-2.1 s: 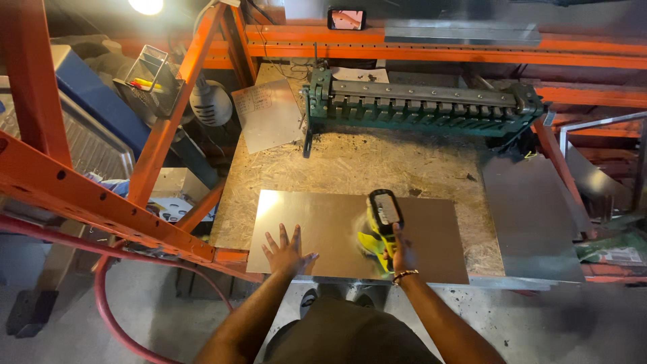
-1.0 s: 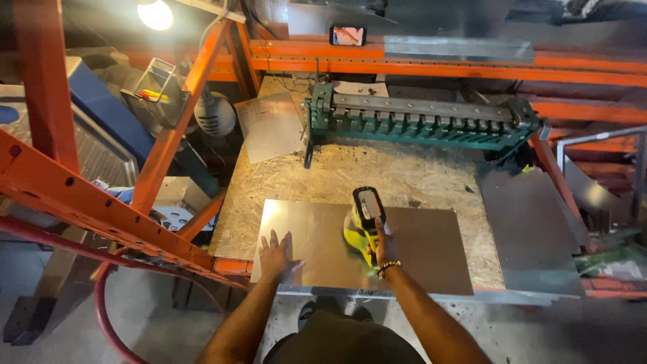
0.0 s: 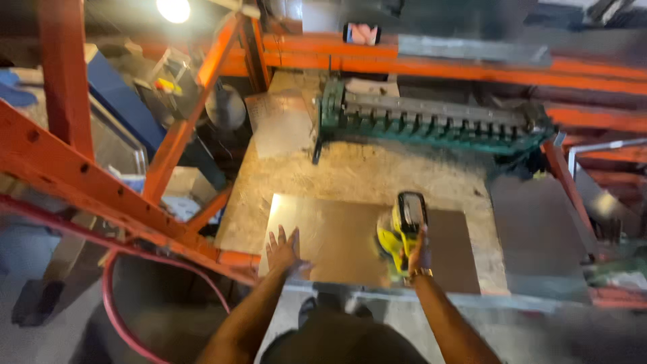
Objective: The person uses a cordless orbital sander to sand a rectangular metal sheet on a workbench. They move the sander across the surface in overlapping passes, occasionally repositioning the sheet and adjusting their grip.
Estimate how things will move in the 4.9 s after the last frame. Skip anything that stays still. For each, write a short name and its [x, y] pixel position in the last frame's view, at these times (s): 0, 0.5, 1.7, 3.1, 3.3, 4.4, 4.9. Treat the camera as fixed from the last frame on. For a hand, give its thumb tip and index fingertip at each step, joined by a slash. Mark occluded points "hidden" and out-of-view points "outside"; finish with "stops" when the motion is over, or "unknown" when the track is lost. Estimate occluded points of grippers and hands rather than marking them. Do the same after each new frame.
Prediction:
yellow-green cordless orbital sander: [404, 233] [375, 222] [429, 234] [414, 237] [435, 239] [442, 226] [438, 241]
right hand: [423, 221]/[404, 235] [386, 215]/[373, 234] [442, 229]/[425, 245] [427, 235]/[412, 251] [448, 237]/[431, 252] [457, 221]/[442, 232] [454, 236]/[433, 257]

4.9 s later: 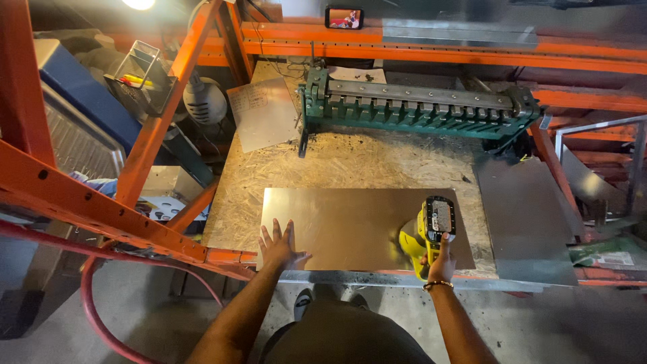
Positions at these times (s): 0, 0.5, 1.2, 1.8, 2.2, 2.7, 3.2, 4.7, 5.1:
yellow-green cordless orbital sander: [429, 235] [459, 242] [453, 224] [447, 236] [461, 242] [471, 229] [447, 218] [442, 216] [437, 233]
right hand: [444, 229]/[424, 250] [476, 240]/[455, 254] [470, 218]/[446, 236] [465, 233]/[451, 238] [479, 238]/[457, 253] [491, 224]/[469, 233] [462, 212]/[444, 226] [456, 209]/[440, 223] [453, 230]/[437, 244]

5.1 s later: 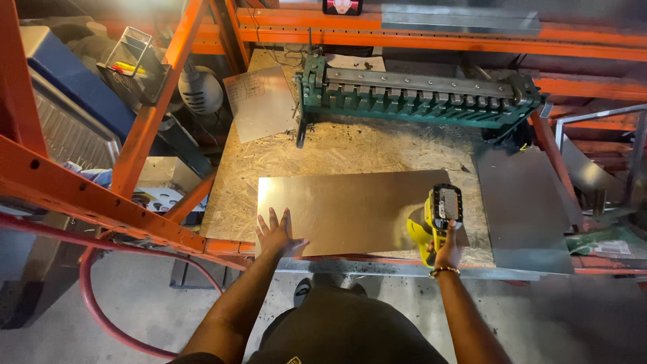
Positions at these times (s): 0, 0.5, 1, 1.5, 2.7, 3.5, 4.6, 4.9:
yellow-green cordless orbital sander: [436, 222] [456, 220] [457, 200] [427, 201] [448, 196] [424, 212] [358, 219] [351, 217]
right hand: [452, 220]/[436, 234] [474, 215]/[459, 231] [473, 194]/[454, 210] [440, 194]/[426, 207] [463, 190]/[448, 206] [436, 208]/[421, 222] [369, 214]/[361, 232] [361, 212]/[354, 230]

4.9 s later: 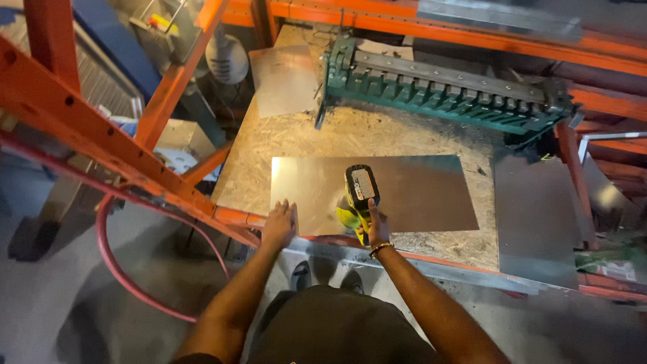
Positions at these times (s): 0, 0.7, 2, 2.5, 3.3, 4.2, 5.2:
yellow-green cordless orbital sander: [358, 202] [348, 206] [358, 214] [329, 213] [343, 210] [387, 206] [536, 174]
long rectangular metal sheet: [370, 194] [368, 193] [366, 197] [370, 198] [371, 197] [372, 196] [358, 146]
left hand: [295, 220]/[293, 203] [289, 252]/[294, 207] [294, 253]/[294, 209] [296, 262]/[291, 210] [294, 259]/[293, 210] [293, 234]/[300, 214] [276, 138]/[269, 126]
right hand: [368, 198]/[359, 215] [359, 203]/[349, 219] [372, 209]/[361, 225] [339, 208]/[332, 226] [353, 205]/[344, 223] [402, 202]/[387, 219] [595, 216]/[541, 207]

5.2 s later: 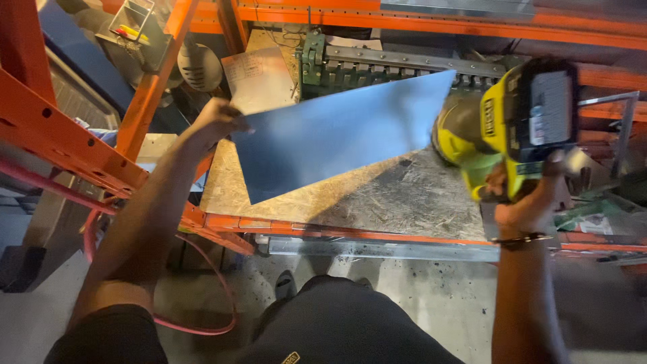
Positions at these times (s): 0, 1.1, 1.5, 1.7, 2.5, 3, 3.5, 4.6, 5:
yellow-green cordless orbital sander: [502, 129] [433, 172] [415, 171] [409, 174] [371, 189] [373, 199] [379, 202] [387, 201] [397, 203]
long rectangular metal sheet: [339, 131] [318, 186] [318, 183] [318, 184] [321, 201] [319, 198] stops
left hand: [257, 131]/[249, 122] [246, 190]/[230, 179] [321, 230]/[313, 196] [314, 236]/[313, 205] [296, 236]/[297, 214] [287, 219]/[270, 196] [287, 215]/[271, 192] [297, 221]/[285, 196] [297, 223]/[285, 199]
right hand: [558, 157]/[511, 159] [470, 178]/[442, 195] [446, 175]/[424, 193] [438, 176]/[417, 195] [385, 185]/[376, 200] [383, 194]/[378, 208] [387, 197]/[384, 214] [395, 198]/[389, 213] [406, 197]/[400, 213]

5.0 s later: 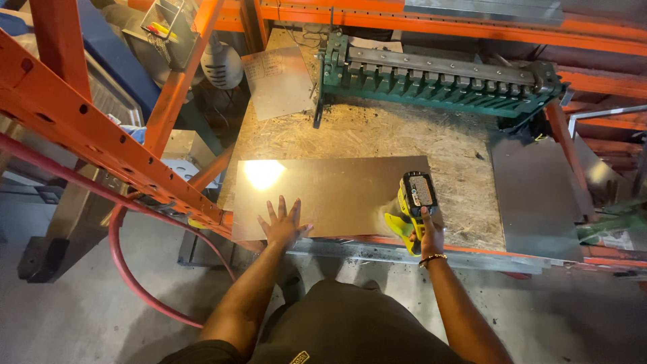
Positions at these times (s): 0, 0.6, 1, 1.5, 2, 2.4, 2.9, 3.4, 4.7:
yellow-green cordless orbital sander: [411, 210] [428, 212] [432, 210] [438, 208] [435, 207] [433, 205] [427, 206] [429, 203] [425, 190]
right hand: [422, 205]/[414, 220] [436, 206]/[426, 231] [441, 204]/[429, 228] [446, 200]/[431, 226] [443, 200]/[429, 225] [442, 197]/[427, 220] [435, 199]/[423, 219] [436, 196]/[422, 218] [414, 187]/[420, 198]

